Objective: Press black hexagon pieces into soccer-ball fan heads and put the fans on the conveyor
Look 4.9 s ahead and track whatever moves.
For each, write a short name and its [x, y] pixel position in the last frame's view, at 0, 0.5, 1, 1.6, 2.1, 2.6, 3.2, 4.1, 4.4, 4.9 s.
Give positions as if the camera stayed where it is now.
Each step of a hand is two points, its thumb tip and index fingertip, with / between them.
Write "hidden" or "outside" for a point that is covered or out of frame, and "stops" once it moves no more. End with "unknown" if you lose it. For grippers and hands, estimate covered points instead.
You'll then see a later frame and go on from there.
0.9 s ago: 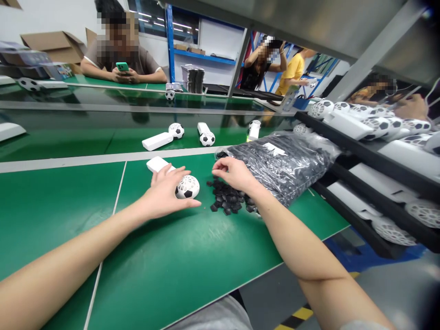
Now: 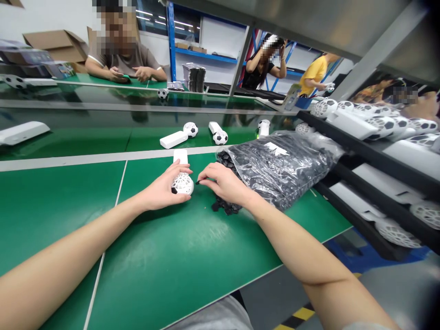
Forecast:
white soccer-ball handheld fan: [182, 177] [182, 176] [184, 176] [185, 176] [186, 177] [188, 179] [187, 180] [148, 125] [160, 129] [160, 129]
white soccer-ball handheld fan: [18, 135] [18, 135] [18, 135] [18, 135] [18, 135] [18, 135] [18, 135] [18, 135] [113, 123] [151, 163]
black hexagon piece: [197, 182] [188, 188] [189, 190] hidden hidden hidden hidden hidden hidden hidden
black hexagon piece: hidden hidden hidden hidden [206, 173] [187, 188] [186, 188] hidden hidden hidden
left hand: [189, 197]/[193, 175] [191, 195]/[194, 180] [191, 195]/[194, 181] [190, 199]/[193, 180] [184, 198]/[189, 175] [187, 195]/[190, 178] [187, 191]/[190, 178] [153, 132]/[145, 127] [124, 143]/[118, 133] [147, 186]/[155, 165]
right hand: [201, 182]/[199, 183] [190, 189]/[194, 190] [192, 182]/[199, 181] [216, 174]/[214, 176] [209, 173]/[206, 172] [190, 189]/[189, 190] [188, 189]/[192, 188] [229, 166]/[227, 167] [226, 165]/[224, 166] [224, 171]/[220, 172]

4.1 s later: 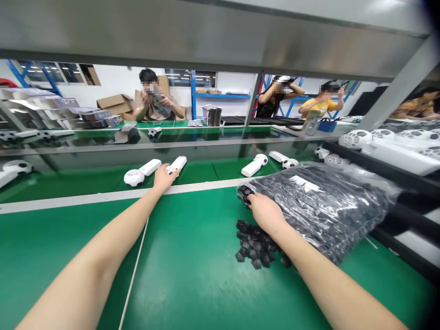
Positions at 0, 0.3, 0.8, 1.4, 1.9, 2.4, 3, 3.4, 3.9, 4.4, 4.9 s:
white soccer-ball handheld fan: [175, 167] [185, 169] stops
white soccer-ball handheld fan: [142, 171] [150, 173] [181, 217] [213, 234] [207, 236] [209, 235] [213, 237] [217, 242] [212, 243] [205, 237] [207, 238]
black hexagon piece: hidden hidden hidden hidden [226, 214] [208, 230] [212, 229] hidden hidden hidden hidden
left hand: [178, 169]/[171, 164] [153, 180]/[149, 170] [171, 226]/[178, 203] [219, 233]/[204, 208] [214, 236]/[208, 207] [218, 238]/[212, 210] [219, 236]/[214, 215] [220, 238]/[213, 211] [214, 240]/[212, 210] [193, 222]/[212, 206] [218, 235]/[212, 211]
right hand: [253, 204]/[250, 204] [249, 203]/[247, 203] [248, 209]/[242, 209] [241, 220]/[240, 222] [229, 216]/[226, 217] [214, 235]/[209, 234] [216, 231]/[215, 214] [224, 221]/[222, 215] [247, 216]/[248, 213] [226, 225]/[219, 227] [215, 227]/[212, 228]

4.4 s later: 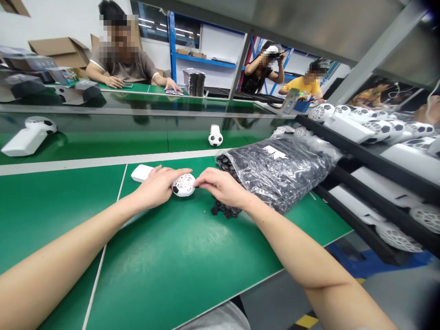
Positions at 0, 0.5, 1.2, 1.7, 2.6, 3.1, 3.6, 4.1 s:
black hexagon piece: hidden hidden hidden hidden [198, 186] [190, 189] stops
left hand: [170, 186]/[190, 171] [194, 194]/[189, 176] [195, 193]/[189, 177] [197, 197]/[192, 179] [184, 201]/[197, 182] [193, 198]/[196, 183] [193, 194]/[195, 183] [191, 195]/[194, 179]
right hand: [202, 185]/[195, 187] [191, 187]/[189, 188] [189, 189]/[190, 176] [216, 186]/[216, 185] [200, 187]/[198, 187] [191, 190]/[193, 190] stops

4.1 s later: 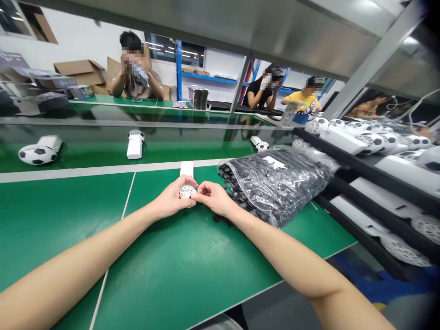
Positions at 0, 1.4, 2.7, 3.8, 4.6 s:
white soccer-ball handheld fan: [187, 185] [188, 187] [193, 191] stops
right hand: [192, 197]/[200, 195] [226, 187]/[224, 187] [199, 197]/[196, 197] [205, 186]/[209, 186] [231, 180]/[226, 179]

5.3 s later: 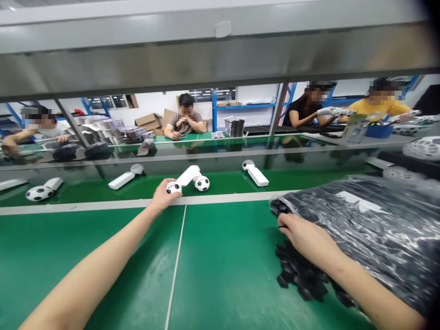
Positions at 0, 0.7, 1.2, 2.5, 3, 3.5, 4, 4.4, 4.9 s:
white soccer-ball handheld fan: [182, 181] [214, 195] stops
white soccer-ball handheld fan: [126, 177] [138, 173] hidden [249, 243] [249, 246] [243, 238] [244, 236] [243, 237] [251, 241]
black hexagon piece: hidden [265, 220] [263, 221] [246, 244] hidden hidden hidden hidden hidden
left hand: [181, 193]/[177, 183] [143, 178]/[130, 180] unknown
right hand: [285, 227]/[284, 230] [268, 220]/[265, 223] [266, 222]/[263, 224] [249, 248]/[250, 226] [277, 238]/[280, 240] [287, 261]/[286, 264] [276, 239]/[272, 243] [264, 238]/[256, 239] [256, 246]/[248, 246]

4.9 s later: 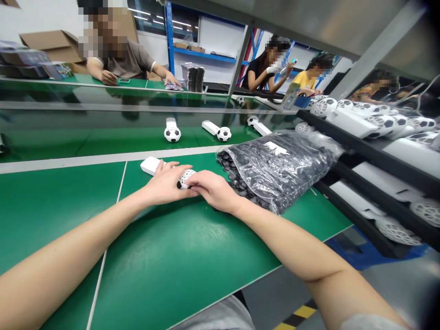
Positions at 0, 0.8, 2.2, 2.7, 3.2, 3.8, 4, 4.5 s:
white soccer-ball handheld fan: [181, 178] [183, 178] [186, 178] [186, 178] [186, 177] [187, 177] [187, 174] [190, 175]
left hand: [198, 194]/[194, 170] [198, 190]/[194, 174] [191, 198]/[198, 177] [195, 201]/[199, 182] [196, 196]/[199, 180] [193, 196]/[197, 182] [188, 194]/[194, 176] [183, 193]/[192, 175]
right hand: [194, 187]/[187, 188] [193, 185]/[192, 172] [218, 173]/[216, 174] [194, 189]/[195, 188] [192, 189]/[198, 187] [197, 182]/[204, 182] [220, 174]/[222, 174] [225, 181]/[225, 183]

